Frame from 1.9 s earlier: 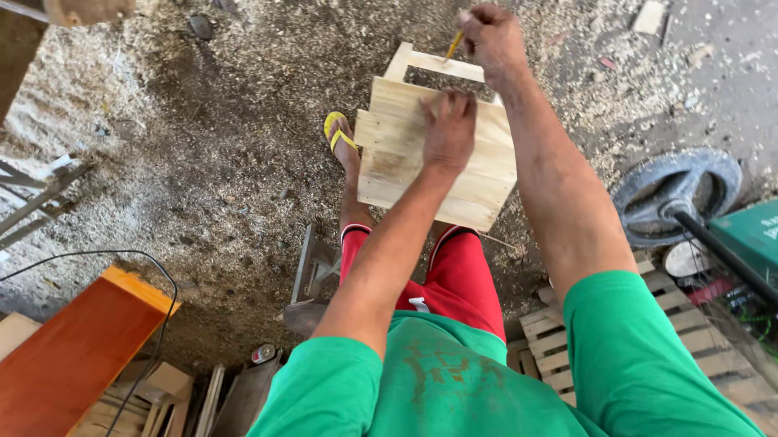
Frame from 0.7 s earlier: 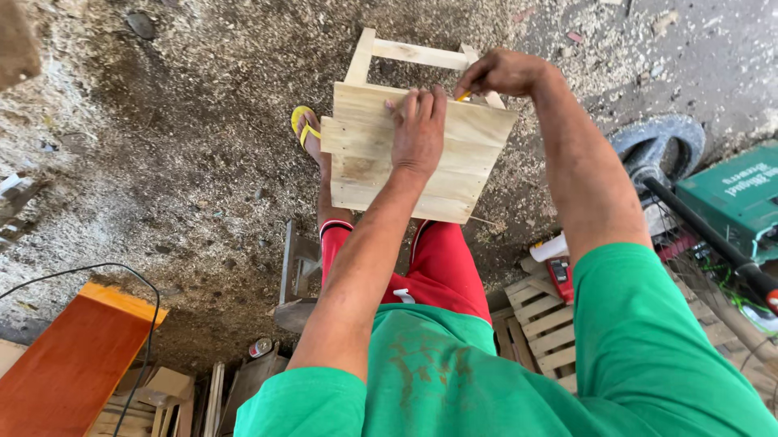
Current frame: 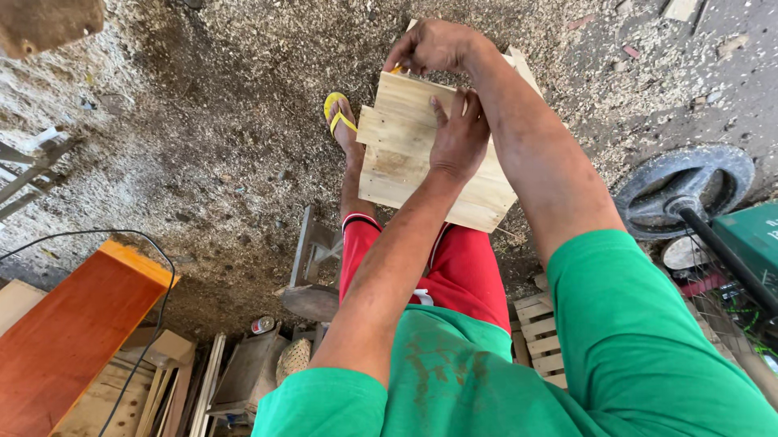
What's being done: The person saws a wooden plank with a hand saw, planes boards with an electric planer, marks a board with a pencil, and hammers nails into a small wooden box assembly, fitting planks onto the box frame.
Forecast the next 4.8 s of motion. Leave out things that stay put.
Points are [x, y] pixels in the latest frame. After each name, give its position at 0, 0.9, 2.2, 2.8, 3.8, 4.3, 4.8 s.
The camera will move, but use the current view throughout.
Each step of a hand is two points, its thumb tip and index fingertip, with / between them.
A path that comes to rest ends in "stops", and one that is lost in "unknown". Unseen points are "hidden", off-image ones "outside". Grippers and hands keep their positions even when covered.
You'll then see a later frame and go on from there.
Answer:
yellow pencil: [396, 68] [582, 139] hidden hidden hidden hidden hidden
light wooden plank: [445, 107] [467, 116] outside outside outside outside outside
left hand: [486, 116]/[491, 79] [485, 109]/[493, 90] outside outside outside outside outside
right hand: [397, 70]/[365, 70] [586, 119]/[557, 123] unknown

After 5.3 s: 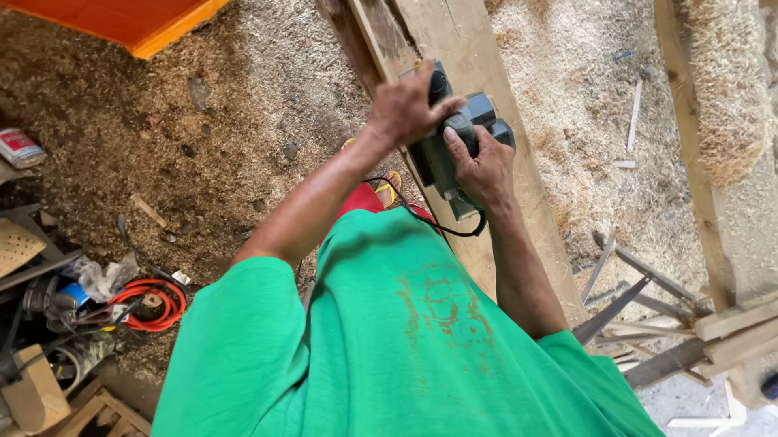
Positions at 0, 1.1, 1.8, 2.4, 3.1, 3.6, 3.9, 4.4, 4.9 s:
light wooden plank: [374, 51] [374, 51] [374, 51] [371, 44] [367, 36] [370, 42] [351, 3] [363, 35] [374, 64]
gray electric planer: [452, 136] [416, 125] [393, 67] outside [410, 83] [412, 130] [393, 84] outside [387, 65]
left hand: [455, 92]/[422, 75] [382, 123]/[365, 82] [371, 117]/[347, 78] [367, 95]/[340, 62] [404, 113]/[357, 67] [390, 108]/[354, 57] [390, 94]/[357, 56] [406, 110]/[360, 62] [410, 110]/[357, 60]
right hand: [449, 131]/[460, 133] [424, 129]/[435, 132] [403, 61]/[414, 84] outside [422, 78]/[431, 98] [420, 136]/[434, 146] [403, 80]/[416, 93] outside unknown

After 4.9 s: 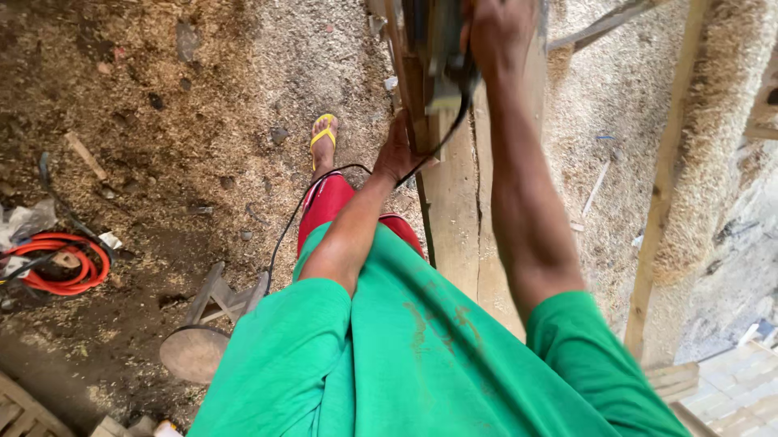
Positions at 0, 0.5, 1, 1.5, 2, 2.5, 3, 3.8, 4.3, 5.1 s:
light wooden plank: [433, 121] [433, 85] [433, 105] [433, 124] [432, 75] [431, 97] [430, 117] [427, 18] [430, 131] [432, 63]
gray electric planer: [451, 132] [457, 195] [448, 77] [451, 133] [454, 181] [448, 52] outside [454, 116] [455, 3] [464, 185]
left hand: [441, 160]/[404, 96] [435, 151]/[408, 98] [440, 152]/[411, 100] [443, 160]/[404, 100] [421, 129]/[410, 100] [445, 159]/[408, 96] [445, 158]/[407, 97] [441, 143]/[418, 97] [448, 155]/[409, 92] [448, 156]/[414, 94]

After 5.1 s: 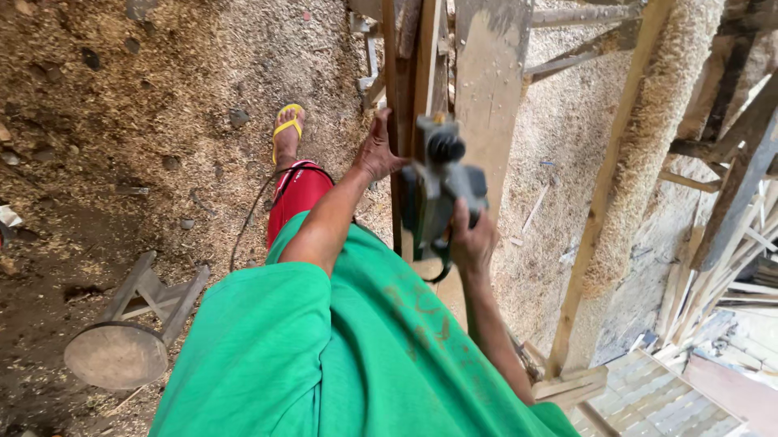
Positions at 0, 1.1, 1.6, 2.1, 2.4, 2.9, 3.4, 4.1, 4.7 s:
light wooden plank: [425, 70] outside [417, 149] [419, 127] [424, 76] [424, 69] [423, 92] [422, 122] [423, 86]
gray electric planer: [440, 192] [441, 83] [446, 45] [439, 137] [435, 184] [433, 168] [444, 62] [447, 24] [433, 212]
left hand: [423, 162]/[397, 97] [424, 157]/[400, 98] [424, 167]/[392, 99] [423, 164]/[392, 98] [420, 159]/[397, 96] [416, 141]/[401, 99] [424, 164]/[393, 94] [423, 164]/[391, 96] [418, 162]/[394, 96]
right hand: [461, 197]/[456, 211] [464, 74]/[455, 97] [475, 7]/[468, 35] unknown

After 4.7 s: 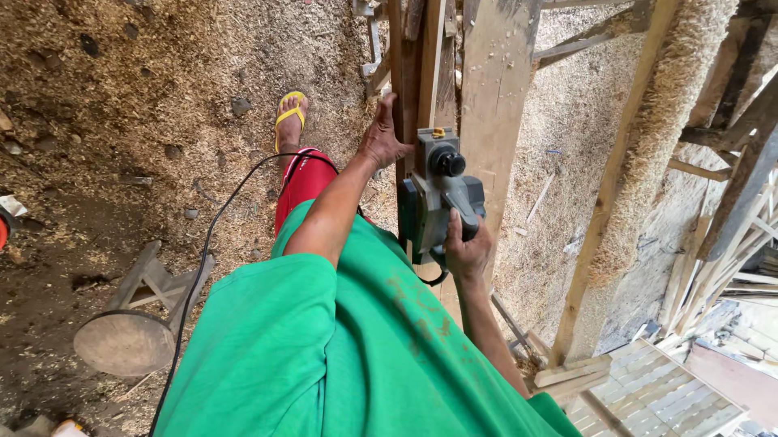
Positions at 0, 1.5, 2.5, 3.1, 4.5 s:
light wooden plank: [429, 70] [428, 113] [426, 132] hidden [422, 139]
gray electric planer: [440, 200] [457, 8] [458, 19] [457, 74] [452, 29]
right hand: [454, 209]/[454, 222] outside outside/[480, 22] [492, 59]/[480, 78] outside/[480, 22]

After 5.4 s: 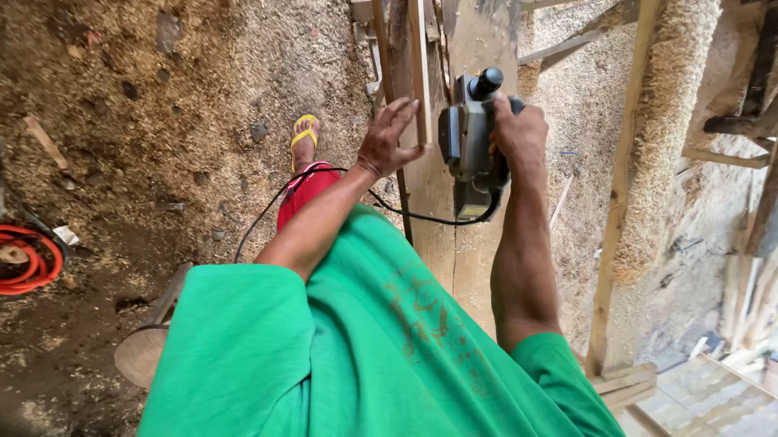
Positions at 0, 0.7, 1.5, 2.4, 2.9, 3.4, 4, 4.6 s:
light wooden plank: [419, 67] [454, 25] [447, 47] [409, 108] [410, 91] [409, 66] [408, 39] [408, 152]
gray electric planer: [474, 140] [478, 121] [470, 130] [460, 190] [433, 185] [431, 151] [429, 110] [422, 57]
left hand: [430, 146]/[414, 96] [467, 37]/[449, 7] [457, 58]/[444, 34] [410, 154]/[399, 96] [397, 154]/[406, 105] [396, 140]/[411, 106] [404, 146]/[413, 118] [416, 157]/[407, 113]
right hand: [501, 93]/[498, 118] [503, 73]/[498, 94] [492, 87]/[490, 108] [469, 205]/[472, 212] [435, 200]/[444, 206] [433, 163]/[443, 172] [434, 113]/[440, 126] [435, 32]/[441, 45]

